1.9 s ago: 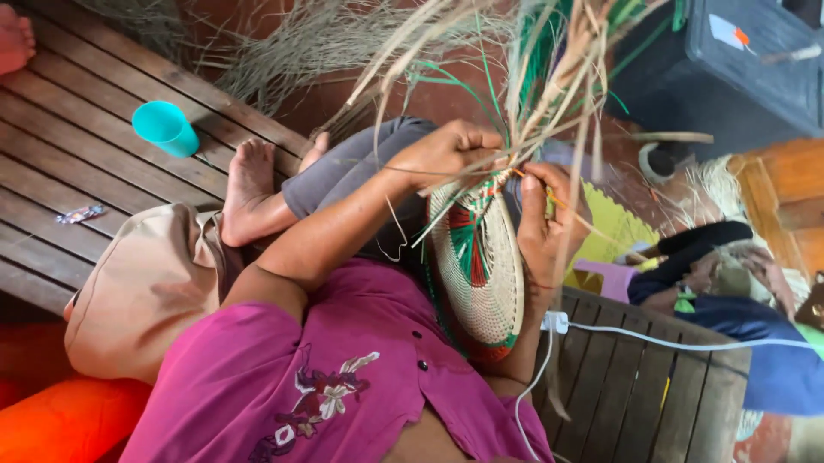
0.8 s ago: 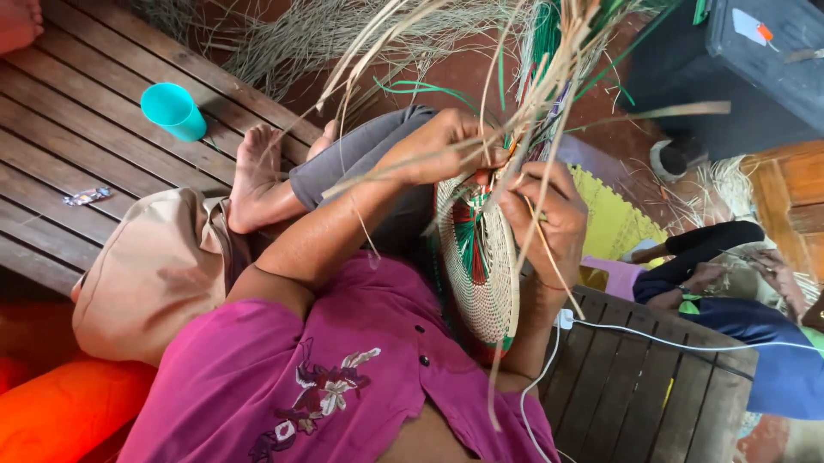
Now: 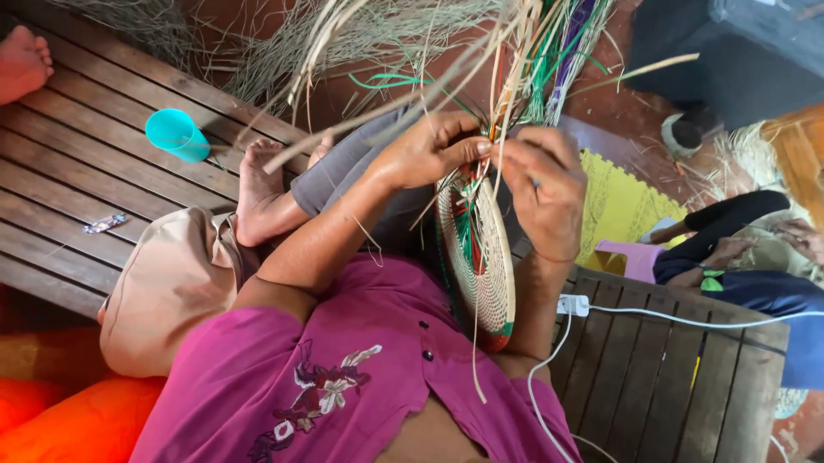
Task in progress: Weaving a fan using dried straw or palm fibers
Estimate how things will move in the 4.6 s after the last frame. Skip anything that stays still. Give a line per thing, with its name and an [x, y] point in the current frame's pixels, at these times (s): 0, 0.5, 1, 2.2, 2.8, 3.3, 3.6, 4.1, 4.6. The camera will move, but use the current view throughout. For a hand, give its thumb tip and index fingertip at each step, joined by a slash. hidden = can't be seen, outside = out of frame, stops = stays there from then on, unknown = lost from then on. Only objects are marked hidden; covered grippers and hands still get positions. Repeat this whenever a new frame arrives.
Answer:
round woven straw fan with loose fibers: [475, 251] [468, 193] [456, 203] [447, 205] [451, 214] [449, 214] [453, 213] stops
left hand: [490, 151]/[483, 159] [509, 84]/[536, 65] [511, 130]/[526, 126] [506, 134]/[529, 129] [518, 140]/[514, 148] [523, 141]/[526, 151] [522, 153]/[516, 153] [524, 141]/[515, 157] [534, 144]/[532, 154]
right hand: [499, 150]/[496, 144] [562, 89]/[569, 69] [539, 151]/[546, 142] [520, 118]/[522, 108] [514, 161]/[536, 152] [518, 144]/[522, 139] [531, 130]/[544, 124] [542, 148]/[550, 135] [530, 153]/[530, 138]

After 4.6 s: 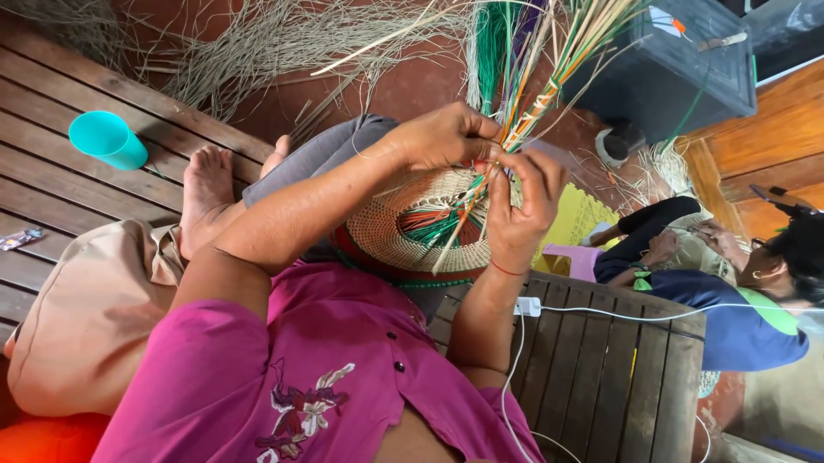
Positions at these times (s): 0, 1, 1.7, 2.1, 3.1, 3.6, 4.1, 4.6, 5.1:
round woven straw fan with loose fibers: [427, 225] [460, 217] [463, 220] [470, 220] [440, 232] [442, 237] stops
left hand: [500, 155]/[498, 164] [518, 142]/[500, 159] [515, 165]/[509, 177] [527, 169]/[524, 174] [475, 147]/[484, 159] [473, 156]/[484, 163] [485, 163]/[487, 164] [487, 156]/[489, 164] [481, 161]/[479, 171]
right hand: [500, 163]/[500, 149] [516, 174]/[550, 148] [512, 179]/[505, 179] [541, 180]/[532, 175] [492, 166]/[495, 148] [499, 134]/[503, 135] [471, 175]/[508, 147] [475, 173]/[470, 169] [472, 181]/[500, 163]

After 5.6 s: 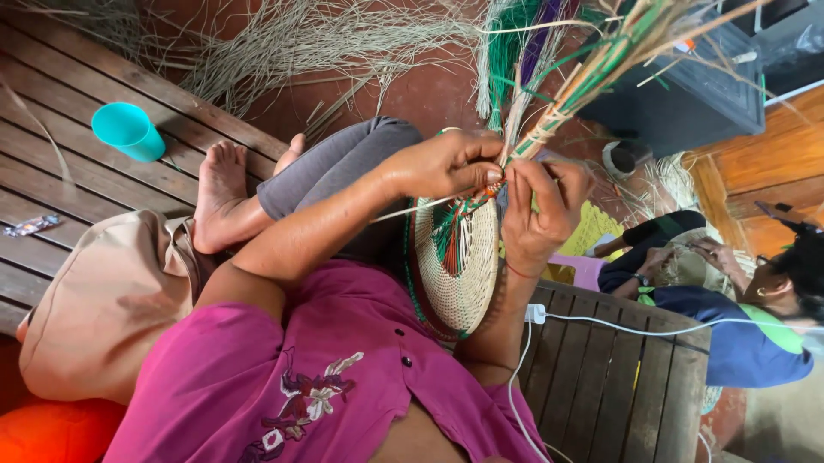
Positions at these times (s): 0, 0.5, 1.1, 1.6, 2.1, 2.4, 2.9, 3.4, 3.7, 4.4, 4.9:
round woven straw fan with loose fibers: [453, 244] [451, 244] [454, 244] [461, 241] [448, 202] [442, 213] [440, 215] [434, 218] [429, 216] [423, 215] [415, 215]
left hand: [498, 176]/[495, 183] [490, 169]/[497, 172] [494, 173]/[483, 175] [490, 173]/[500, 161] [498, 122]/[529, 96] [502, 140]/[514, 138] [509, 147]/[502, 156] [509, 149]/[519, 152] [508, 147]/[524, 145] [507, 156]/[500, 160] [503, 157]/[486, 159]
right hand: [508, 162]/[509, 155] [503, 167]/[518, 150] [495, 213]/[486, 200] [508, 164]/[512, 154] [544, 152]/[554, 131] [514, 168]/[516, 156] [508, 170]/[515, 163] [538, 164]/[529, 160] [541, 142]/[528, 143] [513, 146]/[523, 136] [477, 187]/[471, 178]

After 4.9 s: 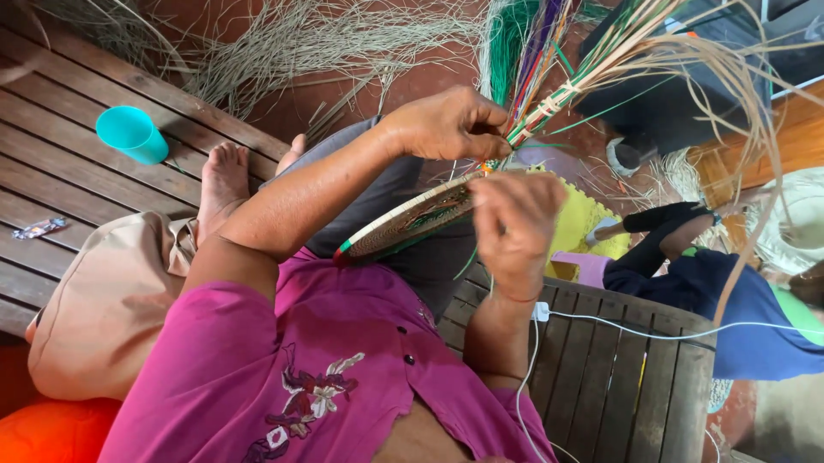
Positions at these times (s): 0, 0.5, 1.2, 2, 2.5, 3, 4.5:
round woven straw fan with loose fibers: [415, 216] [420, 218] [437, 222] [438, 224] [444, 227] [440, 227] [451, 226]
left hand: [503, 157]/[486, 158] [502, 155]/[495, 165] [500, 149]/[488, 162] [502, 158]/[485, 168] [512, 165]/[489, 180] [499, 159]/[476, 172] [491, 127]/[493, 133]
right hand: [476, 187]/[470, 178] [496, 159]/[498, 152] [487, 178]/[525, 151] [489, 173]/[498, 165] [514, 145]/[519, 142] [522, 159]/[523, 149] [496, 154]/[507, 137]

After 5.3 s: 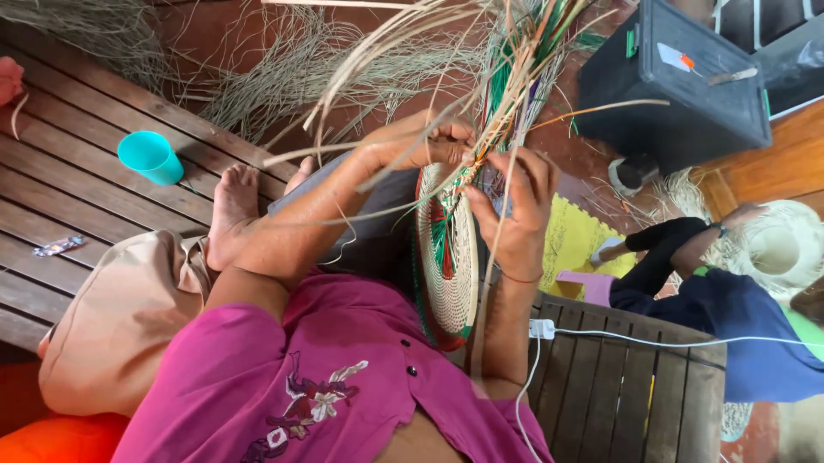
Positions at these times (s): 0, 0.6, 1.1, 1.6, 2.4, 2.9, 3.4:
round woven straw fan with loose fibers: [447, 247] [446, 245] [457, 255] [453, 255] [449, 256] [449, 188] [428, 220]
left hand: [477, 162]/[464, 165] [475, 154]/[467, 162] [483, 173]/[476, 175] [472, 167]/[463, 175] [471, 166]/[460, 174] [492, 124]/[513, 113] [499, 163]/[484, 172]
right hand: [464, 186]/[493, 153] [467, 180]/[458, 177] [489, 149]/[495, 145] [475, 158]/[483, 151] [480, 168]/[478, 161] [533, 154]/[544, 127] [491, 186]/[510, 171]

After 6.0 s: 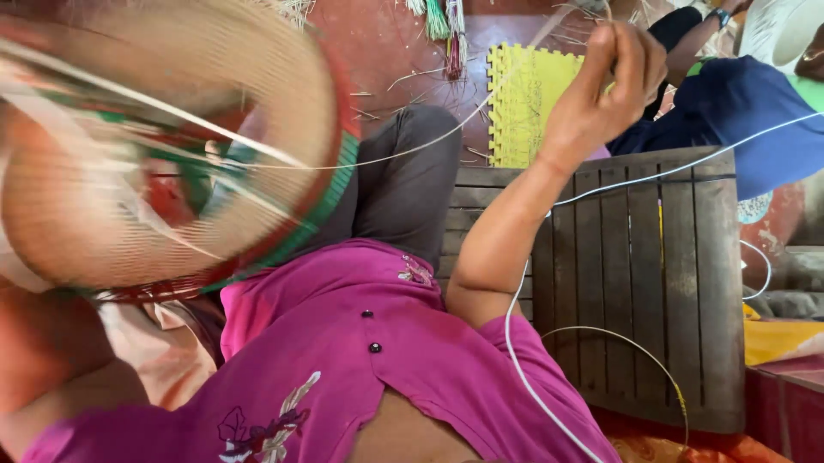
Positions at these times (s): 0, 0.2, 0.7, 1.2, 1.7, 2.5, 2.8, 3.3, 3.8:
round woven straw fan with loose fibers: hidden [304, 172] [325, 185] [322, 190] [327, 188] [343, 170] [332, 177] stops
right hand: [593, 35]/[592, 26] [595, 60]/[589, 29] [367, 130]/[376, 97] [352, 127]/[366, 114] [421, 165]/[425, 167] [463, 120]/[448, 107] [374, 90]/[374, 76] [370, 35]/[368, 22] [346, 102]/[345, 51]

